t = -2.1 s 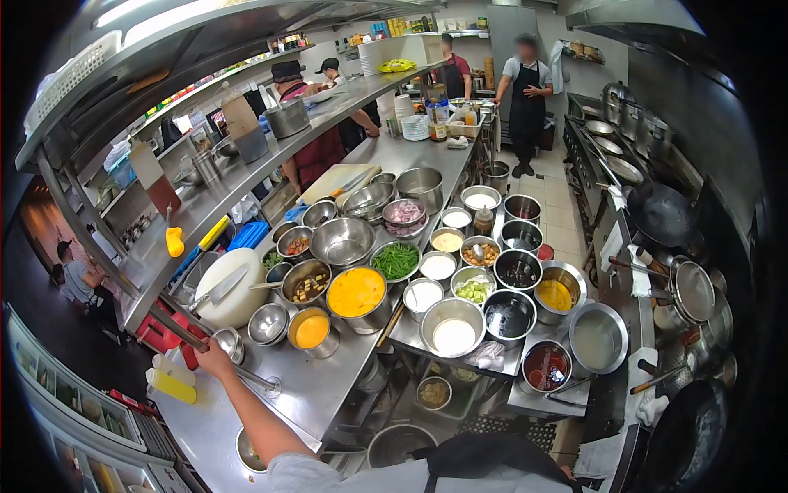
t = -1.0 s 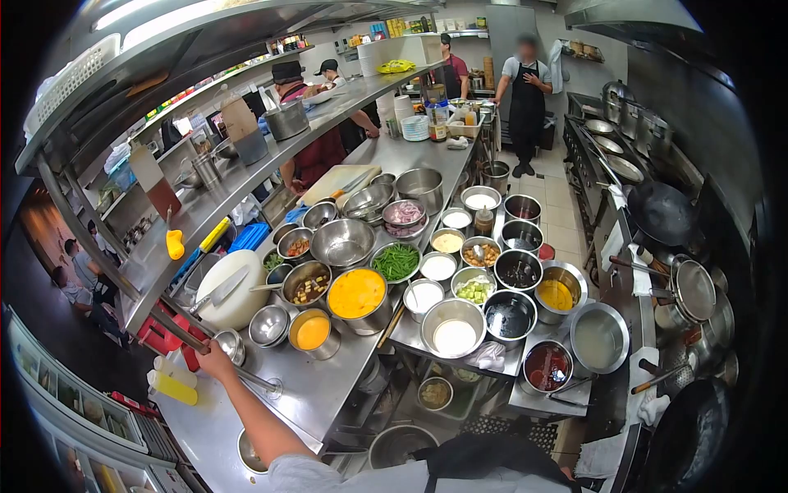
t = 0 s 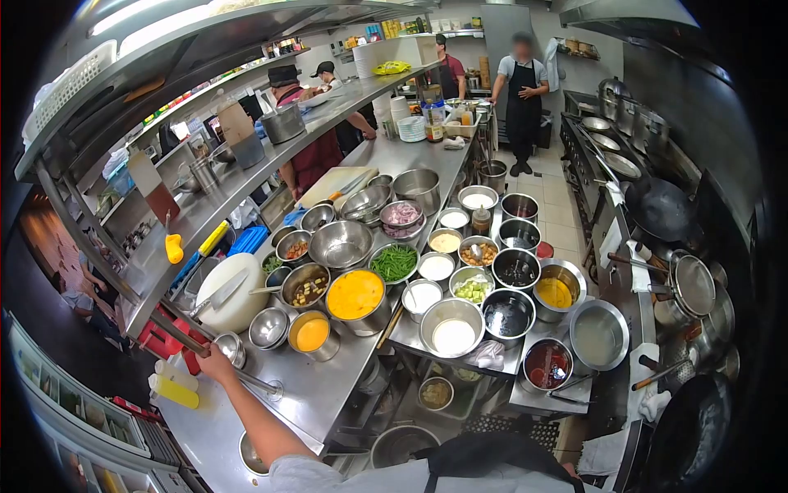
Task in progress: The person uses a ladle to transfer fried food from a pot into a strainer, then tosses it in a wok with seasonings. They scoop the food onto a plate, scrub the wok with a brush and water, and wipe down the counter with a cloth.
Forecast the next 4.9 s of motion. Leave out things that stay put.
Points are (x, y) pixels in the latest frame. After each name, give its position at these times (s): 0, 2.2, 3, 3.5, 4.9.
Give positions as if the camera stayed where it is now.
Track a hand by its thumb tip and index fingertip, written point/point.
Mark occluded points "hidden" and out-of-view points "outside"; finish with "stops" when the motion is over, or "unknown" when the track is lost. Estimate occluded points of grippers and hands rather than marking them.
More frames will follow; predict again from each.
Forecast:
long steel ladle with wooden handle: (670, 370) hidden (717, 392) (695, 353) (689, 353)
stacked wire mesh strainers: (693, 285) (693, 285) (694, 286) (699, 209) (689, 217)

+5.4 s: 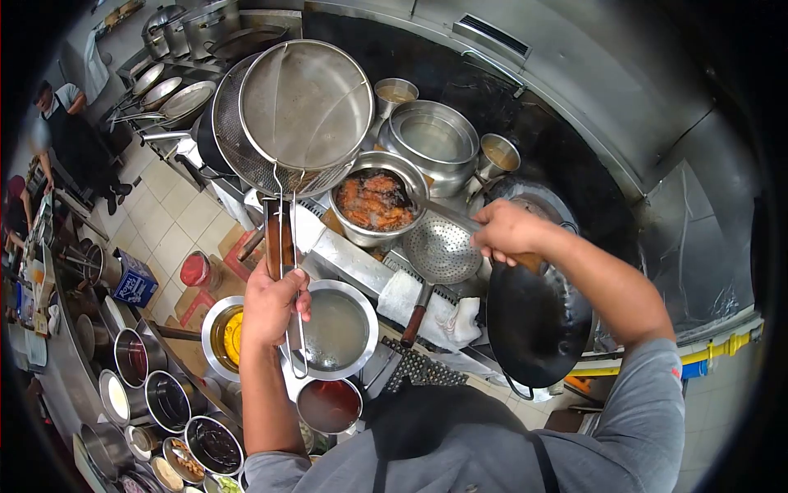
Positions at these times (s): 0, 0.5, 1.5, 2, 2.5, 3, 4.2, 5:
long steel ladle with wooden handle: (451, 216) (433, 229) (440, 240) (480, 229) (461, 221) (463, 211) (474, 235) (439, 267)
stacked wire mesh strainers: (303, 108) (288, 115) (279, 139) (363, 160) (381, 177) stops
fried food pieces: (374, 202) (368, 199) (381, 188) (415, 164) (384, 183) (383, 183) (378, 187) (379, 188)
left hand: (301, 270)/(298, 258) (291, 279)/(289, 270) (296, 286)/(289, 284) (357, 282)/(354, 279) (365, 285)/(370, 280) (358, 281)/(370, 280) (355, 276)/(370, 278) (352, 274)/(373, 277)
right hand: (477, 241)/(471, 232) (459, 230)/(457, 243) (477, 254)/(463, 261) (523, 264)/(505, 263) (485, 281)/(483, 256) (486, 275)/(492, 247) (474, 281)/(483, 257) (431, 311)/(445, 292)

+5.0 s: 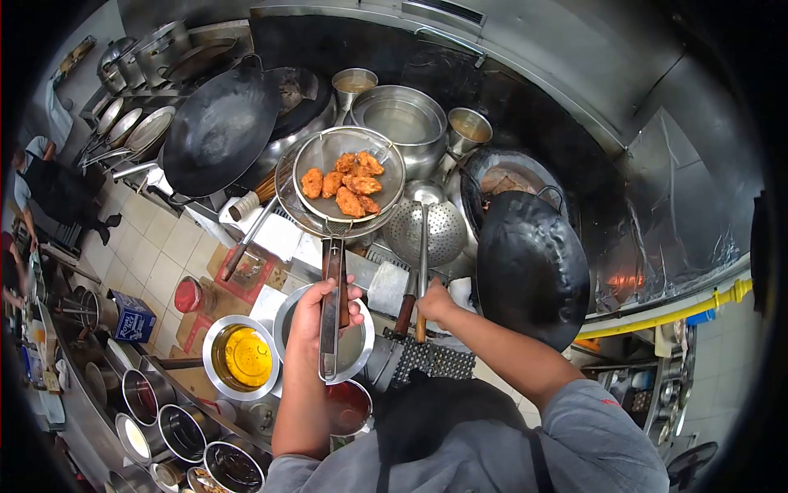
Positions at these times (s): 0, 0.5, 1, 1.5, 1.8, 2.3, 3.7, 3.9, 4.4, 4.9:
small steel bowl: hidden hidden hidden outside outside outside (544, 279) (534, 279) (532, 272) (524, 333)
chopped garlic, chili and scallion seasoning: hidden hidden hidden outside outside outside (533, 279) (521, 277) (525, 294) (525, 294)
left hand: (329, 278)/(352, 277) (381, 334)/(388, 333) (543, 378)/(544, 359) outside outside outside (550, 299)/(541, 288) (541, 300)/(528, 288) (527, 283)/(531, 260) (519, 373)/(502, 356)
right hand: (422, 299)/(433, 277) (591, 373)/(580, 378) (488, 372)/(483, 371) (487, 359)/(482, 355) (470, 382)/(468, 379) (499, 397)/(497, 392) (529, 394)/(527, 393) (531, 375)/(530, 380) (530, 399)/(531, 398) (539, 394)/(537, 393)

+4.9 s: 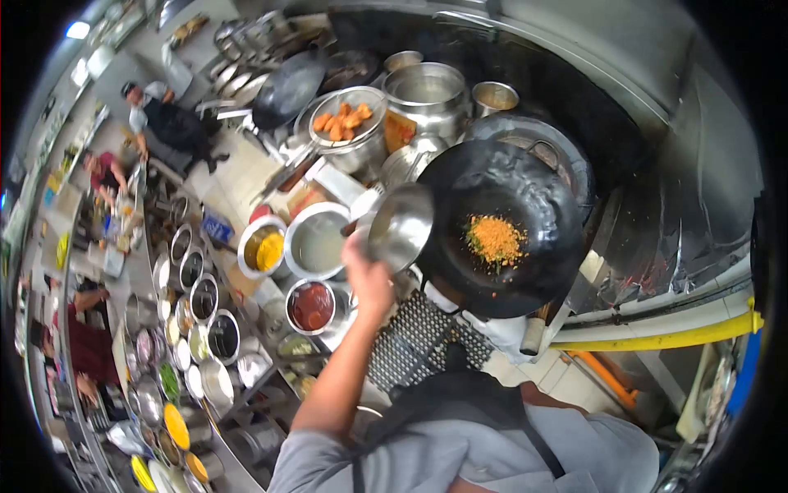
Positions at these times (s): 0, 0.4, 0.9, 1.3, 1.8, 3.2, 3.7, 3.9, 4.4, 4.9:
long steel ladle with wooden handle: (396, 180) (396, 180) (396, 180) (396, 180) (396, 180) (396, 180) (396, 180) (396, 180) (396, 180) (450, 163)
fried food pieces: (342, 122) (342, 122) (342, 122) (342, 122) (350, 118) (501, 234) stops
small steel bowl: (399, 228) (238, 478) (188, 492) (189, 483) (189, 483) hidden hidden hidden hidden hidden
white cloth: (438, 295) (438, 295) (438, 295) (438, 295) (438, 295) (372, 316) (296, 348) (289, 354) (317, 350) (439, 325)
left hand: (379, 264)/(363, 236) (258, 486)/(254, 482) (195, 491)/(197, 490) (254, 491)/(256, 486) (300, 445)/(304, 444) (337, 299)/(362, 293) (263, 320)/(282, 317) (270, 320)/(289, 319) (302, 321)/(314, 326) (432, 285)/(447, 291)
right hand: (518, 404)/(518, 402) (466, 344)/(467, 341) (383, 378)/(388, 374) (309, 333)/(316, 345) (305, 162)/(299, 161) (351, 186)/(358, 192) (396, 299)/(396, 306) (484, 322)/(478, 317) (381, 250)/(382, 262) (419, 232)/(423, 231)

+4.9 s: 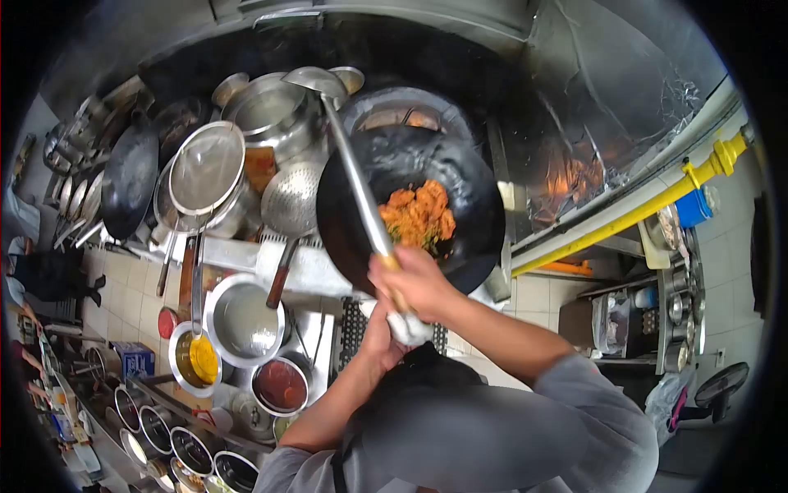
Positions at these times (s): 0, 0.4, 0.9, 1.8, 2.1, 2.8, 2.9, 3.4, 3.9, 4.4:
long steel ladle with wooden handle: (355, 179) (489, 191) (452, 173) (473, 208) (465, 173) (458, 190) (458, 177) (457, 184) (460, 203) (484, 216)
fried food pieces: (417, 214) (417, 156) (411, 101) (401, 153) (408, 117) (407, 141) (408, 119) (407, 125) (401, 153) (402, 156)
black wok with loop handles: (411, 212) (412, 151) (414, 171) (413, 161) (415, 168) (417, 153) (416, 166) (417, 156) (413, 152) (410, 148)
chopped garlic, chili and scallion seasoning: (412, 238) (414, 175) (411, 191) (402, 136) (403, 191) (406, 131) (398, 174) (401, 172) (404, 148) (400, 144)
white cloth: (409, 328) (409, 232) (415, 278) (409, 237) (409, 271) (406, 235) (412, 267) (404, 248) (406, 233) (400, 224)
left hand: (398, 306)/(414, 302) (417, 207)/(429, 207) (420, 244)/(434, 244) (416, 209)/(427, 210) (412, 236)/(422, 236) (413, 212)/(426, 215) (413, 242)/(424, 241) (409, 230)/(419, 231) (410, 209)/(422, 212) (406, 198)/(414, 202)
right hand: (373, 272)/(376, 269) (531, 239)/(524, 216) (481, 215)/(483, 191) (510, 245)/(504, 223) (497, 215)/(499, 192) (483, 224)/(480, 206) (482, 216)/(484, 195) (479, 216)/(484, 199) (487, 238)/(484, 216) (520, 258)/(520, 230)

